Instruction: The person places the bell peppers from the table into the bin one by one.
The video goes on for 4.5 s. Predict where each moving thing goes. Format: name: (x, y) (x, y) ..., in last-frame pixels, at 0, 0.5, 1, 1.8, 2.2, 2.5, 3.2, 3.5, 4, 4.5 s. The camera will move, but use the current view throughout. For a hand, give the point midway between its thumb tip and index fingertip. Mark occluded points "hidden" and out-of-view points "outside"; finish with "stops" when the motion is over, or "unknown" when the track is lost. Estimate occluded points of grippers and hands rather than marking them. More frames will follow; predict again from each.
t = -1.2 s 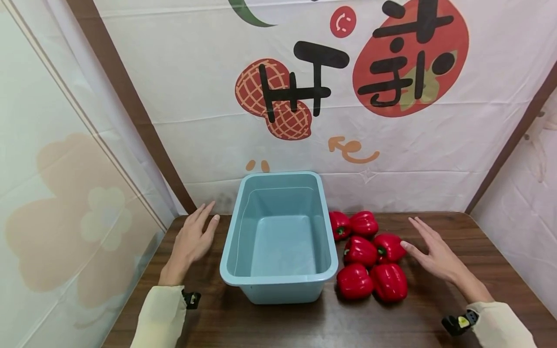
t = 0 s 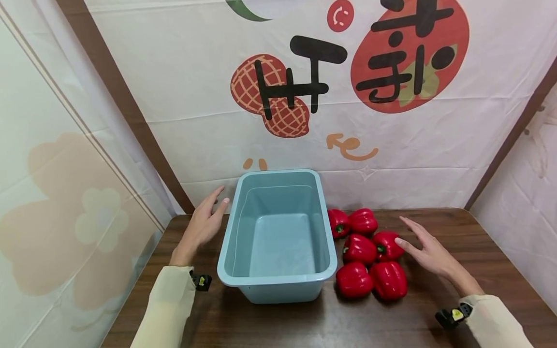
left hand: (215, 192) (227, 191) (235, 190) (241, 193) stops
right hand: (387, 229) (386, 230) (385, 231) (380, 232) (375, 232) (375, 232) (369, 232) stops

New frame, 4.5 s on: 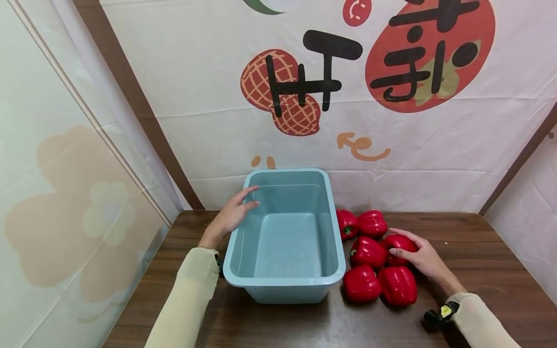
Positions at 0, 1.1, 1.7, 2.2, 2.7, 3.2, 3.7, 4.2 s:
red bell pepper: (399, 248) (408, 235) (405, 226) (402, 221) (400, 217) (397, 215) (392, 213) (389, 210)
right hand: (380, 239) (391, 223) (389, 213) (385, 209) (383, 204) (379, 203) (375, 201) (372, 197)

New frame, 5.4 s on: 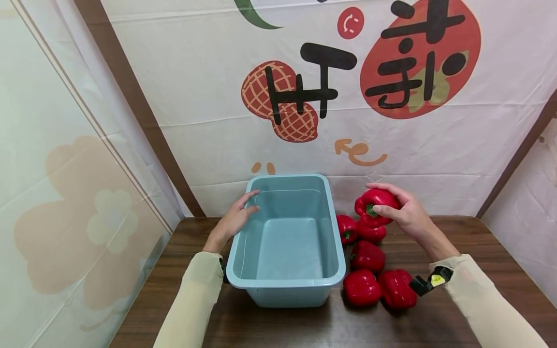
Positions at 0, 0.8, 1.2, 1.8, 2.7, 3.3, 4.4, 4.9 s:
red bell pepper: (376, 208) (369, 206) (362, 204) (350, 204) (333, 205) (328, 207) (313, 214) (309, 216)
right hand: (359, 195) (352, 195) (345, 194) (333, 193) (314, 195) (309, 197) (292, 205) (288, 208)

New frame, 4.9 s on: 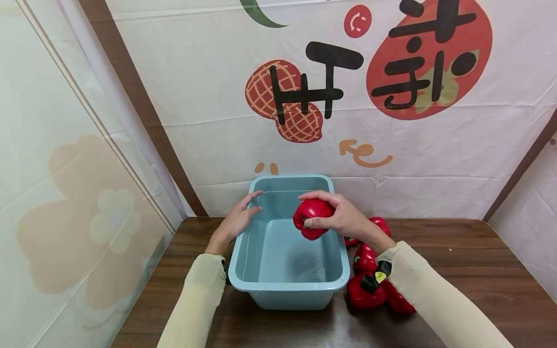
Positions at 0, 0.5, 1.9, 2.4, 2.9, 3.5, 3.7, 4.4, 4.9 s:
red bell pepper: (313, 218) (310, 223) hidden (309, 229) (308, 230) stops

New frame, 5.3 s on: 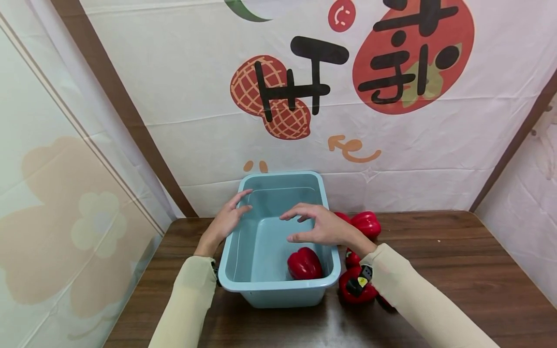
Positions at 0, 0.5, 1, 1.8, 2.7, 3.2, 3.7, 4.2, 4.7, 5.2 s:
red bell pepper: (386, 304) (386, 304) (386, 304) (386, 304) (386, 304) (386, 304) (386, 304) (385, 285) stops
right hand: (274, 229) (278, 224) (293, 212) (335, 224) (368, 252) (373, 267) (372, 275) (368, 279) stops

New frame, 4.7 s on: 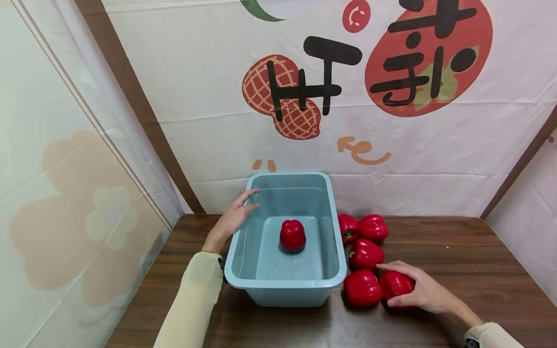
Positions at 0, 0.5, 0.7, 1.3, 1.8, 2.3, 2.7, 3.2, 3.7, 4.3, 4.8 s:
right hand: (372, 281) (373, 281) (373, 281) (374, 281) (374, 282) (374, 281) (374, 280) (376, 279) (378, 277) (379, 275) (380, 271)

